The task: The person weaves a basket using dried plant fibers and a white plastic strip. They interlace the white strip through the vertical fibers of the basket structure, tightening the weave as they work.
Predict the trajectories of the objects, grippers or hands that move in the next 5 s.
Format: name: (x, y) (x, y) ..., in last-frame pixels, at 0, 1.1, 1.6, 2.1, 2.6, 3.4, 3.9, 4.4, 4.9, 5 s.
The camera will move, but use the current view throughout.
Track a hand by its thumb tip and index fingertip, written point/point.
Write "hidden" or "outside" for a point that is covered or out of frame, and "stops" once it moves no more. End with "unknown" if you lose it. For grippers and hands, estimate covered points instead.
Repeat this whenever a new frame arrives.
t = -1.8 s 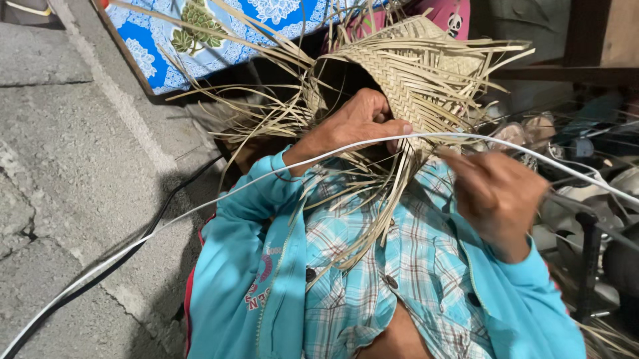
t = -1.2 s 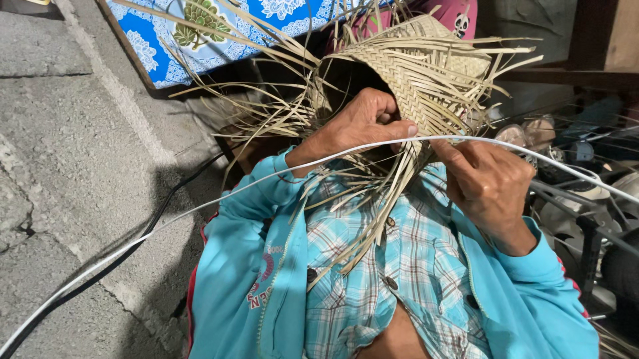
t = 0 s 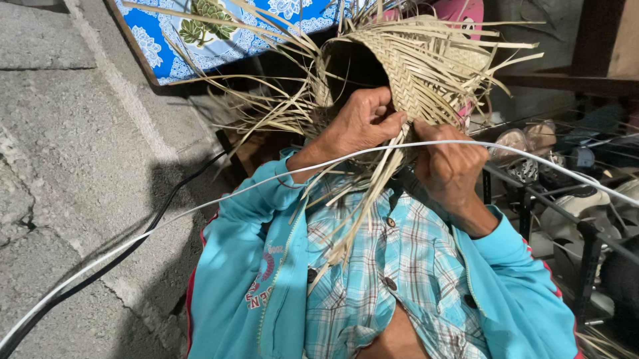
left hand: (406, 119)/(412, 112) (413, 137)/(407, 129) (408, 126)/(407, 120) (407, 121)/(409, 116) (403, 123)/(408, 117) (404, 124)/(409, 116) (404, 122)/(408, 115) (413, 108)/(399, 124) (407, 126)/(409, 122) (410, 126)/(411, 129)
right hand: (427, 136)/(419, 121) (432, 113)/(434, 108) (432, 115)/(437, 110) (434, 117)/(438, 113) (434, 115)/(439, 112) (433, 119)/(434, 115) (435, 118)/(437, 115) (431, 127)/(424, 118) (430, 135)/(419, 121) (430, 137)/(420, 121)

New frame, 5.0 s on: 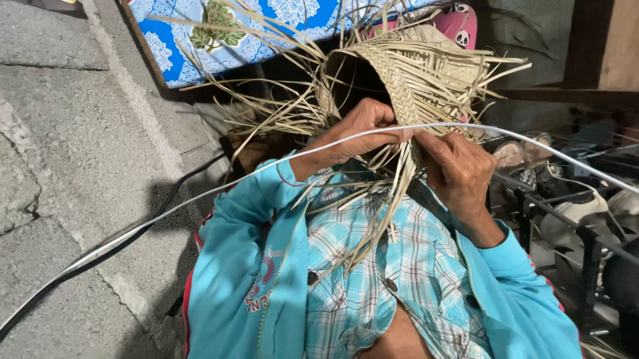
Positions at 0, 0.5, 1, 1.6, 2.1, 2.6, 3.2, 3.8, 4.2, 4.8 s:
left hand: (410, 135)/(411, 138) (403, 125)/(407, 134) (406, 123)/(406, 131) (409, 129)/(398, 138) (407, 126)/(407, 134) (406, 126)/(400, 140) (403, 150)/(405, 141) (390, 136)/(388, 132) (397, 133)/(406, 122) (401, 126)/(401, 122)
right hand: (429, 146)/(420, 130) (472, 160)/(455, 138) (492, 164)/(483, 137) (446, 158)/(420, 134) (425, 149)/(413, 127) (425, 147)/(415, 130) (435, 130)/(430, 120) (435, 123)/(435, 116) (430, 126)/(431, 119) (428, 124)/(432, 121)

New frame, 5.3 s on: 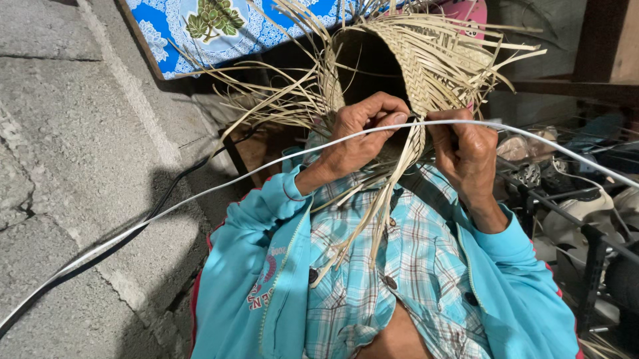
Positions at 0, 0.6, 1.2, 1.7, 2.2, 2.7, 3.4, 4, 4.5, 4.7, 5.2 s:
partly woven straw basket: (405, 70) (399, 68) (395, 72) (396, 74) (399, 75) (402, 81) (406, 88) (399, 76) (400, 71) (397, 69) (399, 73)
left hand: (404, 119)/(406, 113) (403, 118)/(404, 111) (407, 119)/(406, 117) (408, 120)/(407, 110) (411, 126)/(407, 110) (411, 137)/(408, 144) (418, 140)/(409, 155) (404, 111)/(398, 126) (403, 104)/(399, 122) (397, 99)/(389, 121) (409, 105)/(398, 122)
right hand: (428, 120)/(434, 117) (430, 120)/(435, 114) (425, 124)/(429, 119) (421, 126)/(424, 124) (427, 131)/(427, 124) (431, 153)/(421, 133) (448, 165)/(431, 137) (537, 164)/(522, 140) (611, 173)/(622, 142) (574, 164)/(590, 131) (524, 157)/(528, 136)

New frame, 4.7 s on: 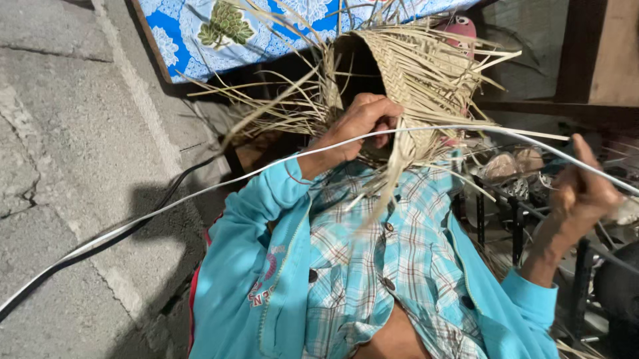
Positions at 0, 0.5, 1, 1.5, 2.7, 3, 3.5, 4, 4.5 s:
left hand: (397, 108)/(390, 128) (409, 113)/(399, 129) (413, 120)/(398, 134) (410, 119)/(400, 132) (403, 120)/(406, 109) (411, 149)/(410, 138) (401, 129)/(399, 122) (396, 124)/(396, 120) (396, 125)/(396, 123)
right hand: (563, 172)/(577, 141) (516, 164)/(519, 143) (447, 150)/(423, 125) (437, 155)/(415, 125) (431, 130)/(427, 120) (432, 128)/(424, 118) (433, 125)/(433, 119) (440, 123)/(441, 115) (441, 121)/(442, 114)

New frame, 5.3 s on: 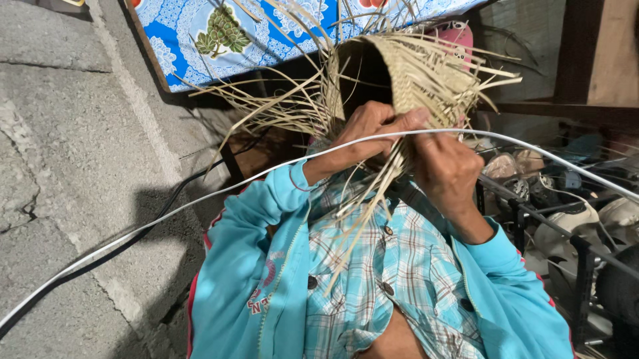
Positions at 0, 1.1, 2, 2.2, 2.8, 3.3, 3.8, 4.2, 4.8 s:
partly woven straw basket: (402, 82) (397, 90) (401, 93) (402, 93) (398, 89) (399, 88) (400, 96) stops
left hand: (418, 119)/(404, 139) (406, 146)/(406, 151) (401, 143)/(406, 155) (404, 133)/(399, 152) (398, 123)/(388, 138) (398, 120)/(396, 138) (409, 140)/(407, 144) (406, 151)/(410, 141) (406, 137)/(393, 145)
right hand: (413, 141)/(416, 131) (429, 164)/(413, 139) (485, 182)/(476, 154) (524, 193)/(510, 163) (528, 184)/(516, 161) (526, 192)/(522, 171) (463, 162)/(448, 144) (449, 161)/(426, 139) (438, 161)/(416, 137)

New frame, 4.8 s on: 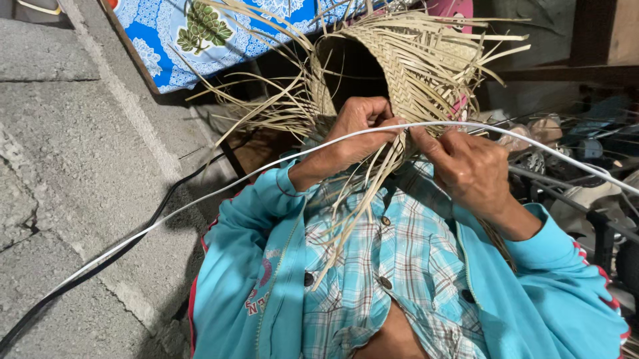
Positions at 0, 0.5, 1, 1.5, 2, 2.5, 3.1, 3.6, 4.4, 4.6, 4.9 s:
left hand: (403, 122)/(390, 132) (399, 120)/(403, 121) (402, 121)/(403, 126) (400, 122)/(406, 118) (402, 128)/(401, 123) (396, 120)/(399, 108) (400, 125)/(399, 117) (394, 118)/(397, 113) (407, 128)/(412, 117) (403, 131)/(409, 120) (403, 130)/(405, 120)
right hand: (438, 144)/(413, 121) (429, 143)/(411, 121) (436, 142)/(419, 125) (425, 132)/(415, 118) (412, 123)/(417, 118) (418, 120)/(423, 115) (420, 117)/(425, 112) stops

